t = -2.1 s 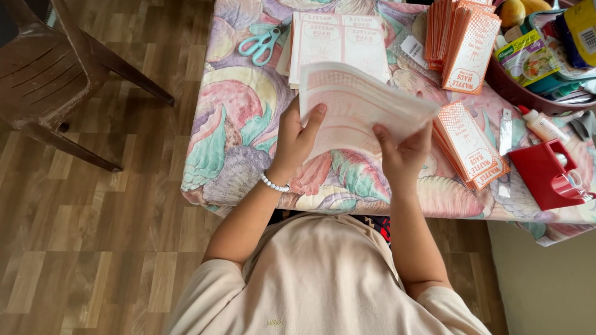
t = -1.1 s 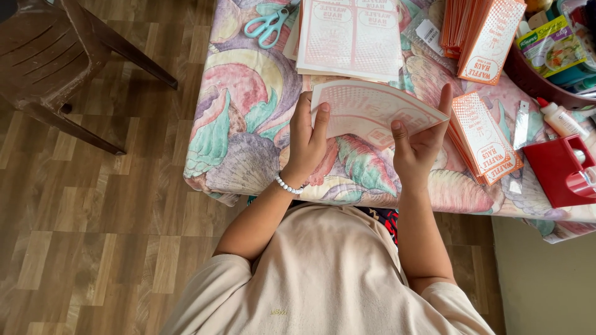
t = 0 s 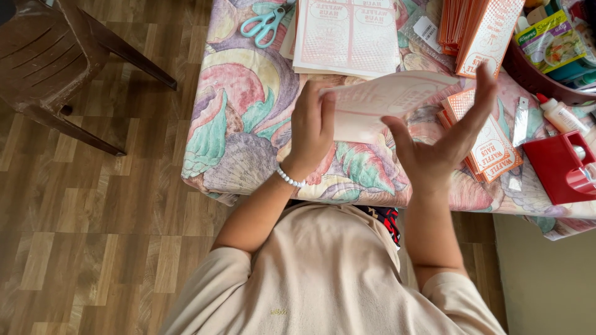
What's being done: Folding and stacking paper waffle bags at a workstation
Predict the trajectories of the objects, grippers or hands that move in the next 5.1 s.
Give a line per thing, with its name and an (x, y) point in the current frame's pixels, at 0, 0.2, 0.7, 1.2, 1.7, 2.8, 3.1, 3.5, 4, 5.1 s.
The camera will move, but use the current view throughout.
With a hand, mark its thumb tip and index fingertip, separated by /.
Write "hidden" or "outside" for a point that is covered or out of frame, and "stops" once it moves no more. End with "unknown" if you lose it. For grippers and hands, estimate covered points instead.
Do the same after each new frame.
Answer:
orange and white paper waffle bag sheet: (372, 102) (375, 110) (358, 111) (360, 119) (363, 114) (356, 124) (371, 164) (356, 150) stops
left hand: (331, 94)/(334, 90) (342, 88)/(364, 85) (319, 106)/(309, 70) (321, 104)/(317, 97) (317, 102)/(318, 102) (318, 112)/(318, 114) (324, 126)/(318, 97) (310, 108)/(314, 106) (310, 110)/(315, 107) (313, 111)/(309, 121)
right hand: (385, 117)/(492, 87) (368, 106)/(414, 41) (386, 111)/(399, 111) (389, 120)/(402, 124) (391, 123)/(405, 125) (381, 96)/(383, 102) (387, 107)/(388, 113) (362, 107)/(360, 106) (358, 107)/(357, 106) (359, 116)/(346, 113)

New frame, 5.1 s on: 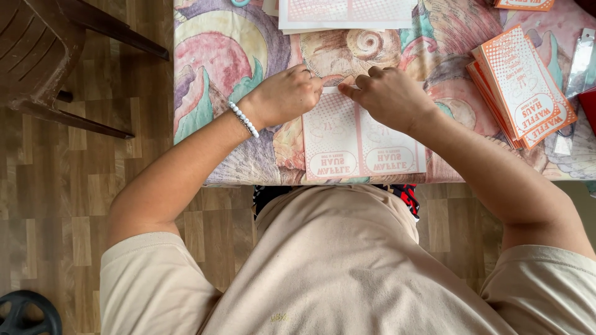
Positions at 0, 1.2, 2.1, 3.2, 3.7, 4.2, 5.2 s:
left hand: (308, 89)/(305, 102) (312, 89)/(306, 101) (307, 89)/(305, 100) (332, 96)/(337, 81) (325, 109)/(349, 81) (339, 106)/(352, 86) (347, 103)/(350, 97)
right hand: (363, 92)/(348, 89) (363, 88)/(351, 81) (356, 91)/(339, 86) (359, 89)/(341, 85) (368, 86)/(374, 90) (368, 87)/(365, 84) (400, 83)/(402, 95)

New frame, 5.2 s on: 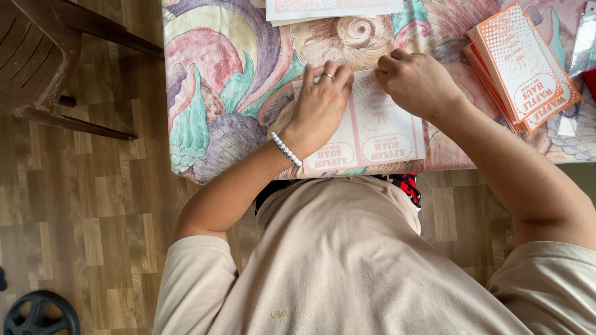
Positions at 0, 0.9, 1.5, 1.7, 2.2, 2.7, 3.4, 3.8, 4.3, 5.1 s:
orange and white paper waffle bag sheet: (357, 119) (358, 117) (359, 117) (359, 117) (356, 119) (391, 50) (365, 99) (346, 130) (329, 126) (338, 122)
left hand: (339, 95)/(342, 88) (348, 97)/(367, 69) (350, 92)/(371, 68) (349, 92)/(370, 66) (357, 67)/(373, 64) (332, 53)/(328, 54) (288, 101)/(300, 123) (293, 106)/(289, 132) (287, 103)/(277, 128) (290, 76)/(286, 64)
right hand: (393, 71)/(396, 83) (418, 66)/(413, 77) (404, 71)/(386, 65) (411, 70)/(423, 75) (468, 86)/(463, 57) (484, 125)/(534, 32) (389, 95)/(423, 61) (387, 76)/(427, 31) (297, 68)/(296, 56) (300, 69)/(306, 70)

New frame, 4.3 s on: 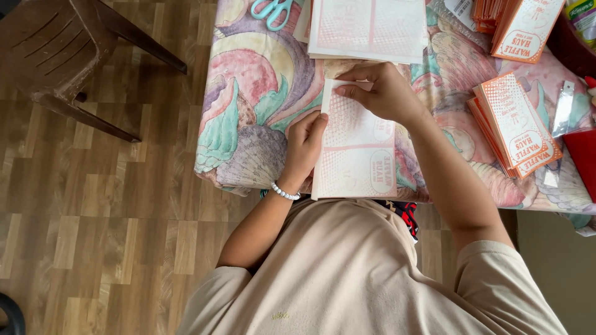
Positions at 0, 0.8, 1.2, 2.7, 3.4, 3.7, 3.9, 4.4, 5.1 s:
orange and white paper waffle bag sheet: (358, 141) (362, 142) (356, 140) (369, 144) (376, 148) (376, 149) (378, 150) (381, 151) (398, 166)
left hand: (324, 116)/(312, 137) (327, 96)/(326, 85) (320, 90)/(312, 72) (318, 96)/(319, 92) (346, 112)/(352, 112) (354, 118)/(353, 104) (350, 119)/(353, 107) (348, 116)/(348, 118) (345, 164)/(356, 157)
right hand: (337, 89)/(336, 80) (335, 91)/(340, 94) (325, 87)/(325, 88) (435, 111)/(436, 98) (374, 109)/(370, 100) (372, 109)/(371, 108) (374, 114)/(373, 110) (372, 113)/(371, 115) (443, 150)/(443, 156)

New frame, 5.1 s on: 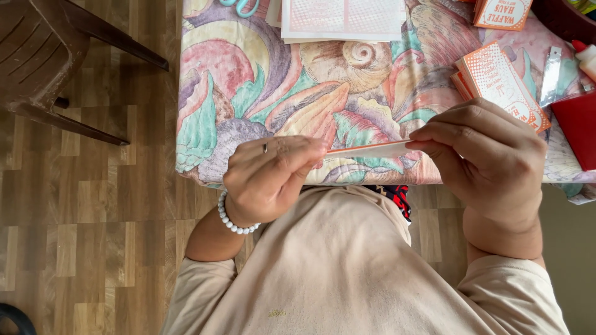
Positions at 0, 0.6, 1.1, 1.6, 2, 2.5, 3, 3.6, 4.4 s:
orange and white paper waffle bag sheet: (368, 152) (348, 130) (348, 128) (349, 127) (348, 128) (348, 126) (346, 130) (343, 121) (375, 115)
left hand: (310, 154)/(322, 146) (310, 74)/(313, 78) (307, 84)/(331, 75) (321, 85)/(329, 77) (317, 90)/(340, 76) (314, 89)/(337, 75) (314, 81)/(326, 67) (335, 79)/(324, 60) (311, 115)/(312, 108)
right hand: (414, 131)/(415, 136) (373, 79)/(374, 80) (399, 82)/(373, 76) (379, 82)/(360, 70) (364, 79)/(371, 83) (377, 86)/(364, 75) (398, 90)/(403, 66) (389, 113)/(397, 79) (404, 113)/(414, 116)

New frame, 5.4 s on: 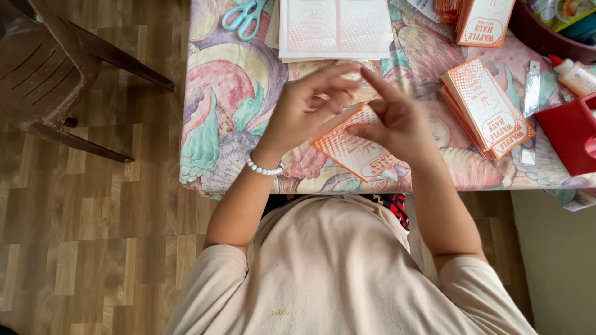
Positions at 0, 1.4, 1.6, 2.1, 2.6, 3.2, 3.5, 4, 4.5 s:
orange and white paper waffle bag sheet: (359, 144) (365, 146) (369, 150) (369, 160) (352, 118) (344, 117) stops
left hand: (350, 98)/(358, 69) (341, 132)/(337, 115) (338, 128)/(340, 121) (337, 149)/(310, 109) (310, 110)/(310, 100) (309, 135)/(311, 123) (312, 143)/(314, 120) (313, 149)/(312, 120) (313, 149)/(312, 120)
right hand: (351, 130)/(363, 68) (387, 134)/(401, 121) (389, 141)/(411, 95) (414, 134)/(422, 128) (320, 134)/(326, 122) (331, 146)/(332, 146) (340, 139)/(333, 143) (345, 140)/(342, 142) (355, 139)/(352, 141)

